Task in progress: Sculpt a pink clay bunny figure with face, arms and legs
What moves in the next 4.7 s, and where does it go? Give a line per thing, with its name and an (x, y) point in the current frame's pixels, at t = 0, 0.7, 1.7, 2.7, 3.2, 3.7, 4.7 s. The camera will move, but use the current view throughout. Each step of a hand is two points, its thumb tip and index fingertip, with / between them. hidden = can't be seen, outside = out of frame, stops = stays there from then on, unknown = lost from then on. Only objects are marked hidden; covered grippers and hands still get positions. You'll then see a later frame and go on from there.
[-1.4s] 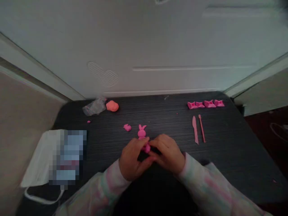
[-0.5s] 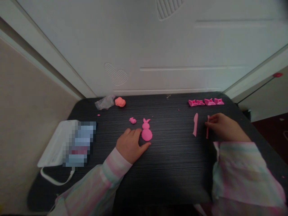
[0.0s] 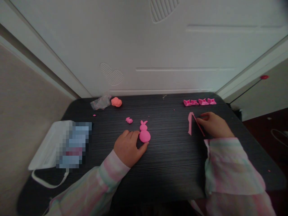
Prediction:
thin pink sculpting stick: (198, 125) (199, 110) (140, 122) (137, 124) (140, 122) stops
left hand: (146, 142)/(140, 136) (148, 152)/(145, 138) (145, 149)/(146, 141) (145, 147)/(146, 141) (145, 149)/(147, 137) stops
right hand: (196, 119)/(200, 117) (197, 112)/(196, 114) (147, 131)/(143, 130) (146, 133)/(142, 131) (150, 129)/(147, 126) (150, 131)/(146, 128) (149, 132)/(146, 129)

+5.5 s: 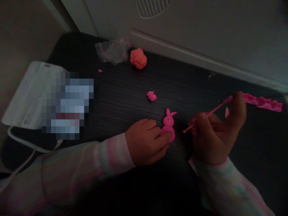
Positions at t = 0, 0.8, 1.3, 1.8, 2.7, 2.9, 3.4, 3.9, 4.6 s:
thin pink sculpting stick: (210, 113) (202, 134) (191, 135) (189, 135) (191, 133) (192, 134) (191, 133) (190, 133) (193, 134)
left hand: (168, 146)/(169, 137) (166, 142)/(169, 134) stops
right hand: (198, 116)/(238, 94) (180, 135)/(175, 134) (178, 130)/(172, 134) (176, 128)/(169, 136) (180, 128)/(175, 131) (179, 132)/(174, 133) (178, 131)/(172, 132) (175, 130)/(169, 131) (181, 133)/(176, 133)

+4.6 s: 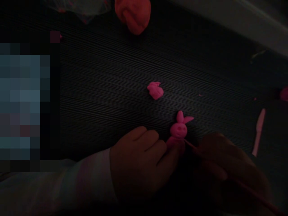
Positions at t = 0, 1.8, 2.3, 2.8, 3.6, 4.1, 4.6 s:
thin pink sculpting stick: (232, 179) hidden (238, 159) (252, 144) (280, 118) (255, 113) (249, 124)
pink clay piece for limbs: hidden hidden hidden hidden (156, 120) (157, 113) (202, 167)
left hand: (172, 161)/(179, 148) (171, 160)/(180, 146) (172, 160)/(180, 147) (171, 161)/(175, 147) (166, 125)/(162, 112) (167, 120)/(162, 101) unknown

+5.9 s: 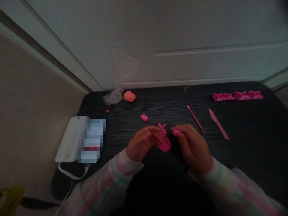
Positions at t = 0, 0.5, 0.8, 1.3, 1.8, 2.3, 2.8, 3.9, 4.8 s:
pink clay piece for limbs: (176, 132) (177, 129) (178, 135) (180, 130) (178, 129) (177, 129) (178, 133) (170, 140) (184, 129)
small pink clay lump: (144, 118) (144, 118) (144, 118) (144, 118) (145, 119) (147, 122) (146, 121) (161, 140) (151, 126)
left hand: (151, 132)/(164, 131) (151, 132)/(162, 132) (151, 132)/(162, 132) (152, 131)/(157, 129) (147, 122)/(146, 117) (148, 123)/(149, 122) (148, 123)/(148, 121) (163, 143)/(164, 140) (151, 129)/(150, 121)
right hand: (178, 133)/(171, 132) (176, 133)/(173, 127) (173, 136)/(176, 138) (180, 132)/(172, 129) (176, 134)/(174, 126) (177, 133)/(173, 127) (170, 135)/(175, 131) (164, 143)/(164, 139) (184, 125)/(185, 118)

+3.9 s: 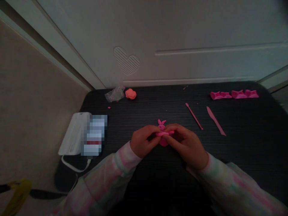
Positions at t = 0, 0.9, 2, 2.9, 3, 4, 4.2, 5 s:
pink clay piece for limbs: (168, 133) (181, 124) (182, 121) (183, 120) (181, 120) (179, 122) (182, 122) (178, 130)
small pink clay lump: (160, 134) (150, 121) (141, 111) (137, 112) stops
left hand: (161, 137)/(163, 134) (151, 124)/(149, 117) (140, 115)/(143, 111) (136, 114)/(136, 108) stops
right hand: (163, 136)/(162, 133) (182, 120)/(183, 114) (182, 119)/(183, 115) (181, 119)/(179, 116) (183, 117)/(179, 116) (178, 122)/(180, 124) (178, 123)/(182, 120) (184, 163)/(179, 145)

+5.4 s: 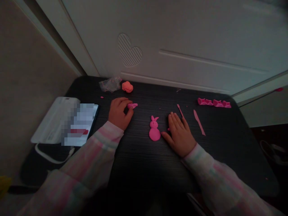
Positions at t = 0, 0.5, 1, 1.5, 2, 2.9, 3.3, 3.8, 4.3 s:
pink plastic clay knife: (199, 122) (199, 122) (198, 120) (205, 121) (181, 146) (181, 149) (180, 148) (179, 145) (178, 146)
pink clay piece for limbs: (169, 129) (171, 143) (175, 143) (178, 142) (179, 140) stops
left hand: (132, 107)/(133, 104) (132, 108)/(133, 104) (147, 122)/(151, 114) (177, 144)/(175, 141) (177, 143)/(173, 141) (176, 143)/(174, 140) (173, 141)/(177, 140) (170, 138)/(175, 134) (172, 142)/(172, 139)
right hand: (162, 133)/(167, 117) (165, 163)/(169, 142) (202, 123)/(205, 120) (208, 127)/(207, 125) (186, 156)/(180, 144) (185, 156)/(179, 146) (184, 155)/(178, 146) (182, 154)/(177, 144) (181, 155)/(177, 145)

